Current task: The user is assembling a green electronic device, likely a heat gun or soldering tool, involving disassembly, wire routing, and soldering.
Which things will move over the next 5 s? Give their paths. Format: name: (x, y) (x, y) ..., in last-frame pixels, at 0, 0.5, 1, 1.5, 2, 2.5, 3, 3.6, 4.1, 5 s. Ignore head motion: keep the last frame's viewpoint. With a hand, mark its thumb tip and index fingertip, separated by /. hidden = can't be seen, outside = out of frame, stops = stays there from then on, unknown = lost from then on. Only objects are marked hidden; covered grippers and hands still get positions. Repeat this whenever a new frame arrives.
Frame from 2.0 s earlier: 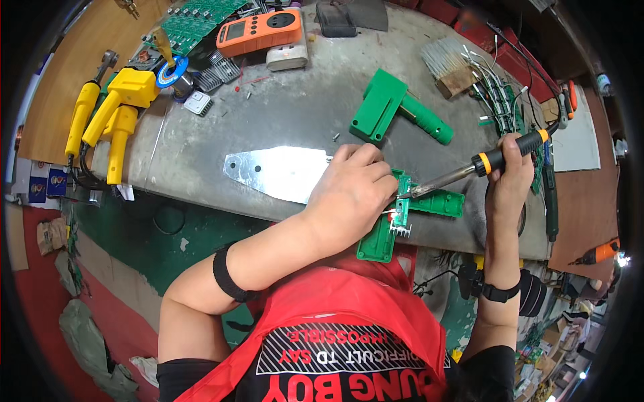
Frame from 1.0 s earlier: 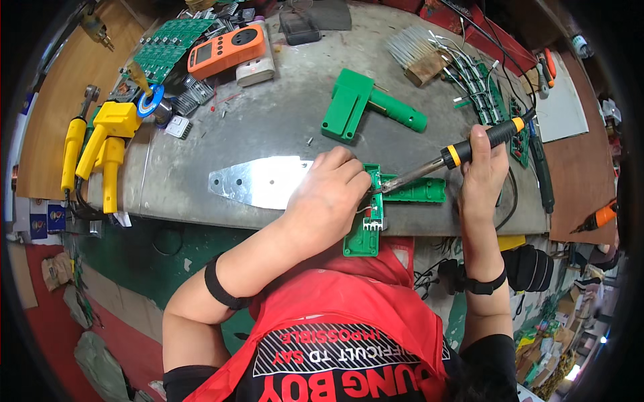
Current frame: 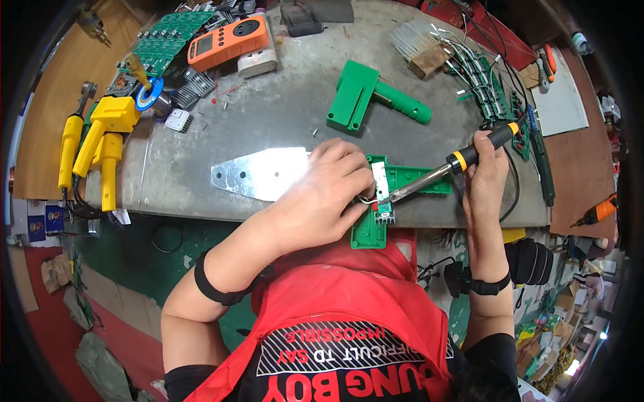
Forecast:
black and yellow soldering iron: (457, 162) (453, 160) (479, 146) outside (328, 2) stops
open green housing with metal heating plate: (367, 215) (367, 216) (367, 210) (366, 209) (361, 203) (371, 191) (349, 182) stops
small circuit board with white display: (381, 192) (381, 192) (381, 192) (381, 192) (381, 192) (443, 181) (326, 73) (144, 31) stops
left hand: (359, 204)/(363, 193) (362, 203)/(364, 196) (361, 198)/(361, 187) (361, 208)/(358, 196) (350, 205)/(359, 191) (362, 186)/(356, 178) (320, 112)/(314, 75) (164, 54)/(160, 58) (250, 152)/(238, 156) (260, 159)/(252, 156)
right hand: (480, 130)/(475, 137) (475, 127)/(474, 137) (499, 113)/(497, 122) outside (410, 214)/(397, 165) (471, 192)/(467, 184) (364, 167)/(332, 117) outside unknown

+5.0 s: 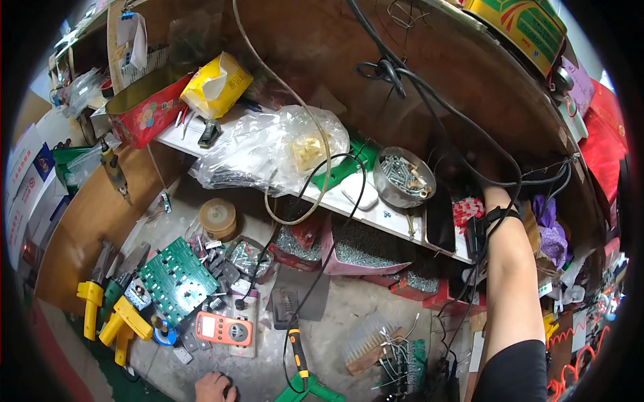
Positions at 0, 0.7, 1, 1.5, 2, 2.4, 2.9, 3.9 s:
small green circuit board with red wire: hidden (526, 297) (455, 401) outside outside outside outside outside
left hand: (233, 387)/(229, 384) (228, 380)/(220, 377) (220, 367)/(213, 365) outside outside outside outside outside

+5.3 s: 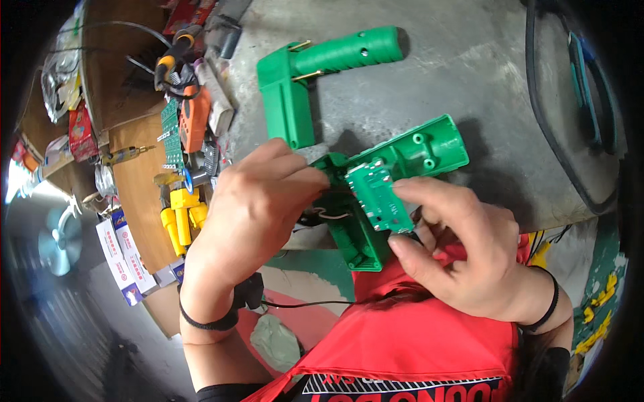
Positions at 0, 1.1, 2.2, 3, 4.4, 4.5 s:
open green housing with metal heating plate: (337, 196) (367, 173) (396, 158) stops
small green circuit board with red wire: (379, 197) (360, 192) hidden (327, 156) (329, 157) (332, 165)
left hand: (310, 195)/(316, 186) (293, 215)/(311, 193) (294, 202)/(284, 189) (305, 196)/(299, 171) (310, 166)/(298, 155) (315, 171)/(298, 157)
right hand: (402, 236)/(400, 184) (402, 241)/(385, 194) (336, 227)/(323, 183) (350, 186)/(337, 152) (344, 181)/(346, 152) (346, 184)/(353, 153)

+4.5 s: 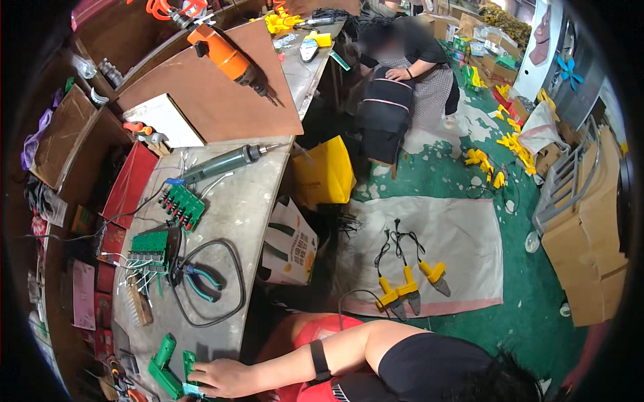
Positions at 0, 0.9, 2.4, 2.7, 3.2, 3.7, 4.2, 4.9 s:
left hand: (197, 398)/(189, 397) outside outside outside (275, 400)/(274, 400) stops
right hand: (203, 392)/(195, 380) (209, 379)/(197, 372) outside outside outside outside outside outside

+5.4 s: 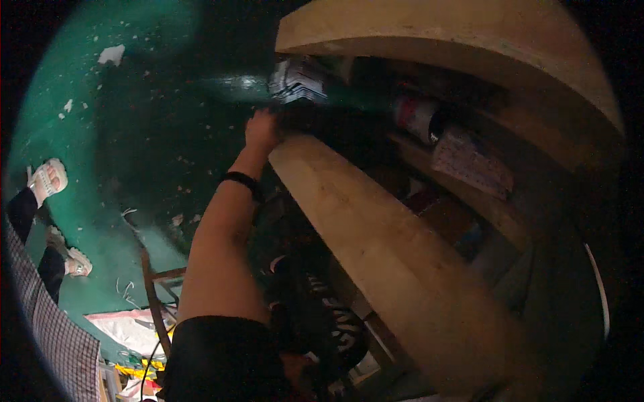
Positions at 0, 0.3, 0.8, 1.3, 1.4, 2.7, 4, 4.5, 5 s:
bunch of metal brackets: hidden (218, 139) (29, 238) hidden hidden hidden hidden hidden hidden
left hand: (278, 130)/(277, 116) (208, 158)/(199, 158) (36, 263)/(37, 250) unknown
right hand: (490, 332)/(513, 314) (494, 369)/(523, 352) outside outside unknown

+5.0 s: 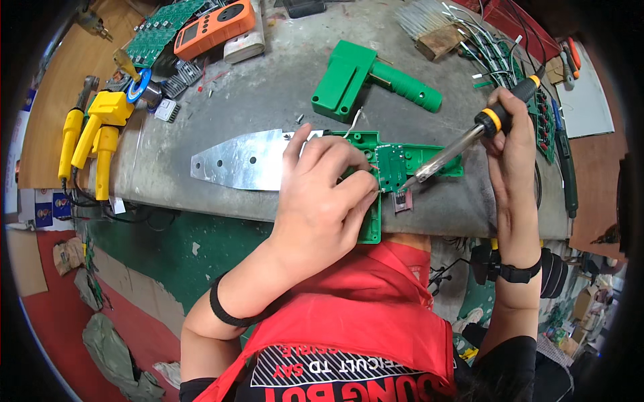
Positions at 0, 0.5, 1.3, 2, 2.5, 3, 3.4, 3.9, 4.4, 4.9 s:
black and yellow soldering iron: (488, 122) (488, 121) (477, 118) (468, 116) (463, 116) (463, 114) (479, 112) (492, 123) (488, 125) (495, 124)
open green housing with metal heating plate: (364, 151) (367, 153) (357, 158) (356, 154) (355, 151) (356, 150) (356, 150) (356, 151) (356, 150) (354, 161)
left hand: (364, 195)/(367, 189) (361, 182)/(363, 175) (359, 189)/(364, 184) (362, 184)/(366, 182) (365, 188)/(368, 182) (367, 189)/(368, 184) unknown
right hand: (502, 93)/(489, 101) (505, 93)/(492, 106) (494, 88)/(481, 99) (481, 82)/(474, 90) (476, 82)/(471, 92) (476, 77)/(470, 87) (495, 80)/(486, 83) (510, 91)/(500, 94) (507, 89)/(498, 98) (515, 87)/(502, 95)

